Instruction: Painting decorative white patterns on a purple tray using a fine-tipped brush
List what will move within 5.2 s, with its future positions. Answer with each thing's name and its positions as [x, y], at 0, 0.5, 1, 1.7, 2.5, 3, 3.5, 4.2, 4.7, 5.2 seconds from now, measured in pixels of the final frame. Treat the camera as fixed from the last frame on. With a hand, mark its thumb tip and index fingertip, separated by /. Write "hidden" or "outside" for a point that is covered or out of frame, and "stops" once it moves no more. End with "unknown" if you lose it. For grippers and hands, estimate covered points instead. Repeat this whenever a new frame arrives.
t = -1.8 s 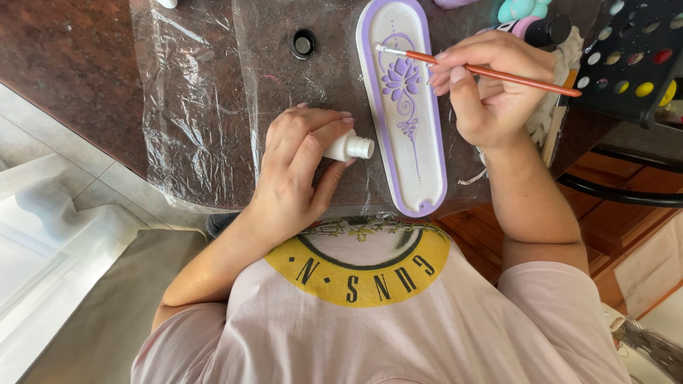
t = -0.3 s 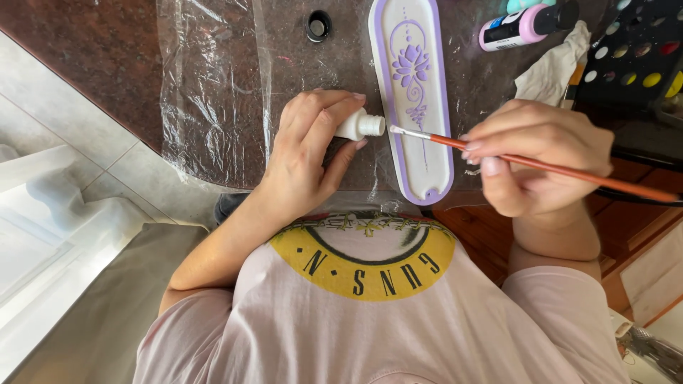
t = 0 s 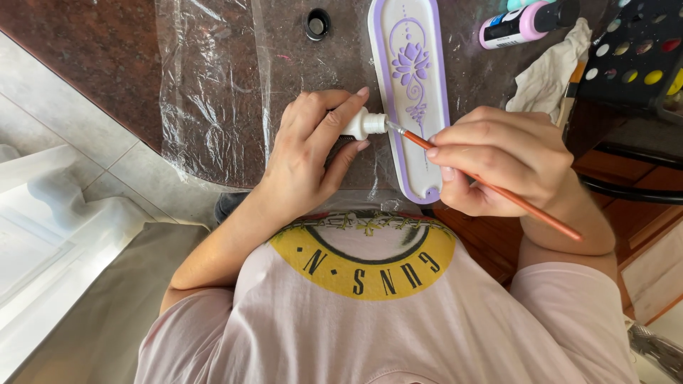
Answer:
orange-handled paintbrush: [478, 179] [545, 74] [498, 62] [491, 61] [487, 65] [488, 62] [496, 60] [504, 39] stops
right hand: [445, 155]/[435, 152] [505, 66]/[504, 59] [462, 49]/[462, 46] [461, 46]/[457, 46] [453, 50]/[450, 51] [453, 49]/[450, 49] [461, 52]/[458, 49] [447, 34]/[444, 32] stops

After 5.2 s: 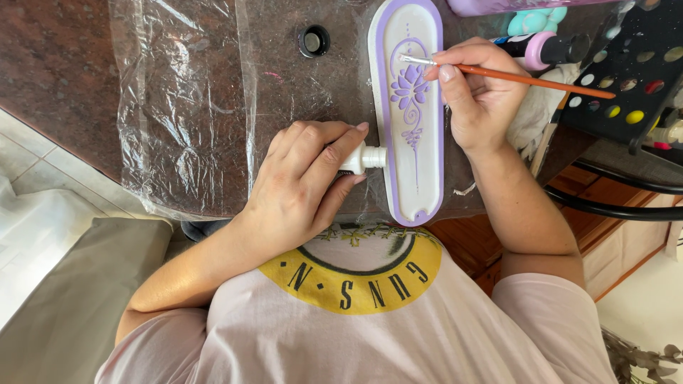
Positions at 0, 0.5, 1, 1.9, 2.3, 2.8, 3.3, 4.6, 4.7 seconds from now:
orange-handled paintbrush: [504, 76] [504, 77] [504, 77] [496, 108] [491, 107] [500, 106] [504, 108] [500, 95] [499, 97]
right hand: [446, 64]/[439, 59] [444, 67]/[438, 65] [444, 68]/[438, 65] [446, 79]/[441, 68] [440, 77]/[436, 68] stops

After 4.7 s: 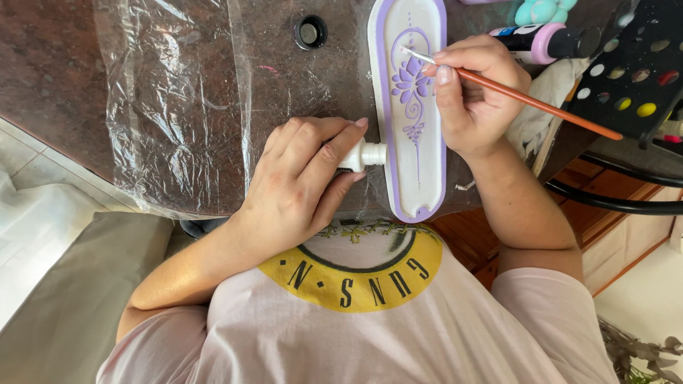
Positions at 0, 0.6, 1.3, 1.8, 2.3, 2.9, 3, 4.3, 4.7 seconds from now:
orange-handled paintbrush: [506, 91] [497, 104] [502, 105] [503, 106] [499, 107] [456, 152] [439, 146] [392, 147] [531, 198]
small white paint bottle: [348, 154] [350, 154] [350, 153] [348, 154] [348, 154] [328, 158] [320, 158] [275, 159] [282, 162]
purple and white oval lotus tray: [410, 105] [410, 105] [410, 105] [410, 105] [410, 105] [410, 105] [408, 112] [391, 133] [388, 164]
left hand: [360, 170]/[361, 125] [360, 170]/[365, 123] [360, 170]/[364, 125] [358, 170]/[363, 124] [359, 171]/[362, 124] [347, 178]/[338, 127] [338, 174]/[329, 131] [305, 171]/[285, 136] [298, 164]/[300, 128]
right hand: [447, 67]/[441, 60] [438, 80]/[434, 71] [438, 81]/[433, 75] [438, 82]/[433, 76] [438, 80]/[431, 73] [392, 151]/[467, 87] [369, 158]/[465, 82] [400, 175]/[363, 136] [475, 193]/[471, 170]

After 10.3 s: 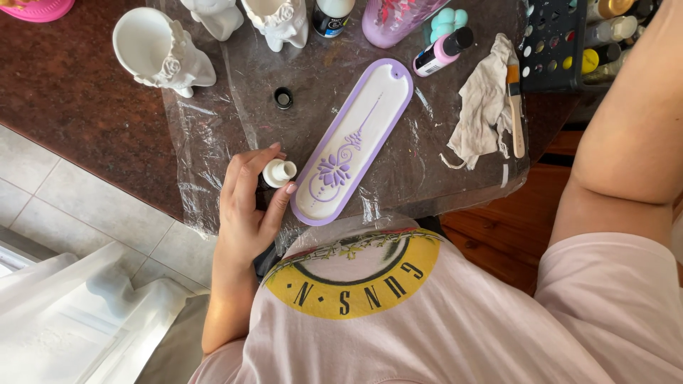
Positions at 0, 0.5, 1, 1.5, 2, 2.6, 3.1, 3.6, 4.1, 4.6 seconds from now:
small white paint bottle: [272, 176] [272, 201] [468, 208] [467, 207] [468, 207] [468, 206] [467, 205] [462, 217] [374, 221] [359, 223]
thin black paintbrush: hidden hidden [550, 141] [556, 144] [527, 148] [550, 144] [558, 159] [614, 172] [528, 269] [462, 273]
left hand: [291, 182]/[276, 148] [296, 217]/[276, 171] [462, 195]/[493, 183] [454, 204]/[486, 185] [450, 210]/[485, 186] [449, 205]/[482, 186] [445, 205]/[481, 185] [466, 207]/[480, 197] [381, 236]/[381, 195] [361, 235]/[364, 193]

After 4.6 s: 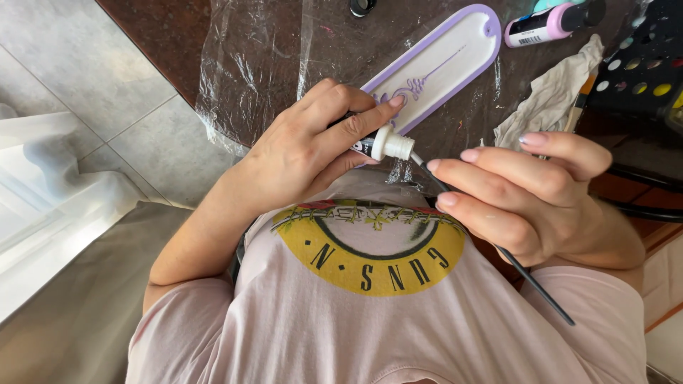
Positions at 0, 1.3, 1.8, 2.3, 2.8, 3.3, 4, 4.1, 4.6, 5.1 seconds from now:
small white paint bottle: [374, 141] [288, 77] stops
thin black paintbrush: [491, 237] [407, 180] [393, 186] [391, 184] [390, 190] [393, 196] [397, 198] [400, 195] [397, 193] [408, 197]
left hand: [370, 157]/[395, 103] [313, 91]/[292, 53] [313, 93]/[295, 57] stops
right hand: [458, 203]/[454, 201] [384, 159]/[381, 155] [369, 166]/[365, 162] [364, 169]/[364, 161] [363, 175]/[360, 169] [365, 178]/[360, 175] [370, 181]/[362, 179] [373, 178]/[366, 173] [372, 178]/[365, 172] [383, 183]/[376, 175]

